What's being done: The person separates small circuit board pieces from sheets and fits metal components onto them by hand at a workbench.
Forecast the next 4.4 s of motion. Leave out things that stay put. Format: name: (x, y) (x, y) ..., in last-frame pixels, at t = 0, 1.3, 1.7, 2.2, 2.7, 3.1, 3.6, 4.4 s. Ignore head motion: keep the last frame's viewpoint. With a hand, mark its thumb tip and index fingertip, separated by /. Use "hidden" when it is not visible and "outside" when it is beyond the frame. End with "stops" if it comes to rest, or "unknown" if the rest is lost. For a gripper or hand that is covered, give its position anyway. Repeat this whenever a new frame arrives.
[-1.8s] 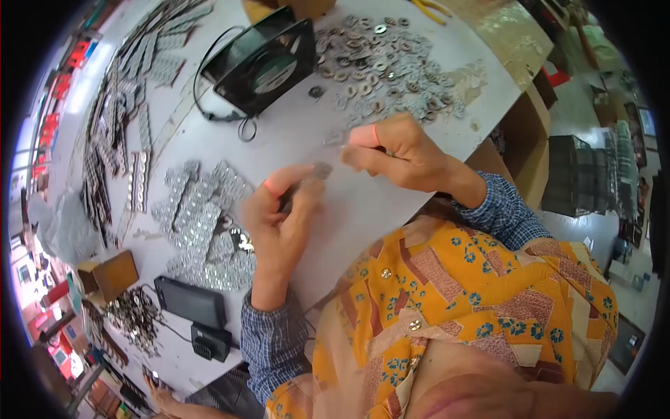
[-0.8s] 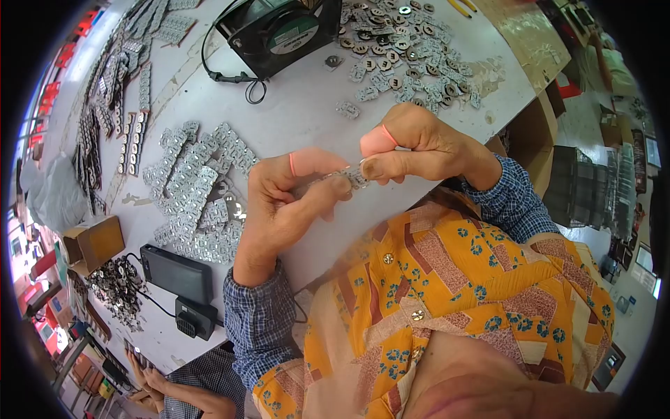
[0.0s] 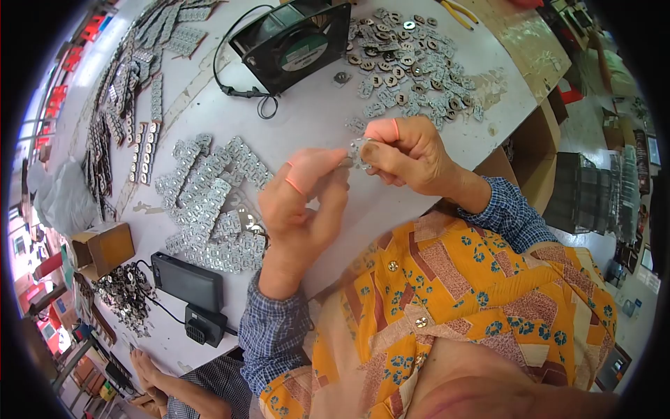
small silver circuit board strip: (354, 155) (367, 150) (369, 154) (362, 166) (367, 169) (367, 162) stops
left hand: (338, 172)/(338, 155) (356, 160)/(352, 145) (364, 160)/(361, 146) (357, 165)/(355, 154) (364, 168)/(356, 163) (355, 161)/(344, 150) (352, 159)/(350, 144) (357, 158)/(354, 145)
right hand: (363, 149)/(381, 172) (384, 151)/(395, 153) (384, 147)/(394, 148) (382, 167)/(385, 172) (379, 171)/(388, 169) (385, 144)/(387, 175) (375, 150)/(370, 157) (377, 146)/(372, 157)

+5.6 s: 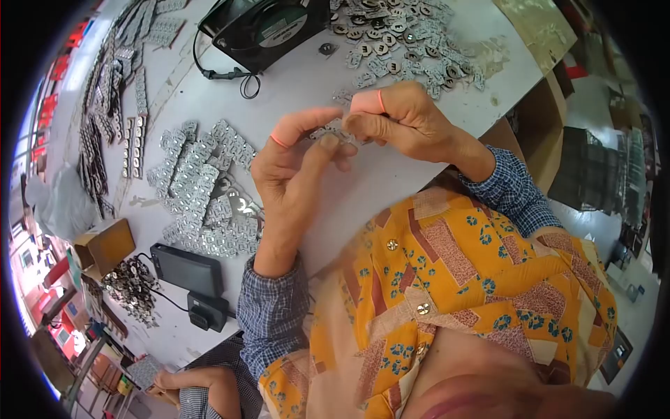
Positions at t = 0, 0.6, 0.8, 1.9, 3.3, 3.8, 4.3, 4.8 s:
small silver circuit board strip: (332, 132) (322, 128) (325, 125) (323, 122) (333, 130) (322, 125) (336, 131) (339, 136)
small round circuit board piece: hidden (342, 115) (344, 112) (362, 134) (362, 134) (362, 134) hidden hidden
left hand: (332, 137)/(333, 111) (322, 133)/(320, 114) (323, 134)/(321, 110) (319, 131)/(317, 107) (325, 136)/(318, 125) (317, 133)/(317, 121) (332, 135)/(330, 124) (333, 136)/(332, 126)
right hand: (348, 127)/(362, 136) (351, 109)/(366, 137) (348, 109)/(362, 133) (352, 104)/(373, 108) (344, 121)/(354, 141) (344, 116)/(360, 126) (344, 130)/(359, 137) (345, 126)/(354, 138)

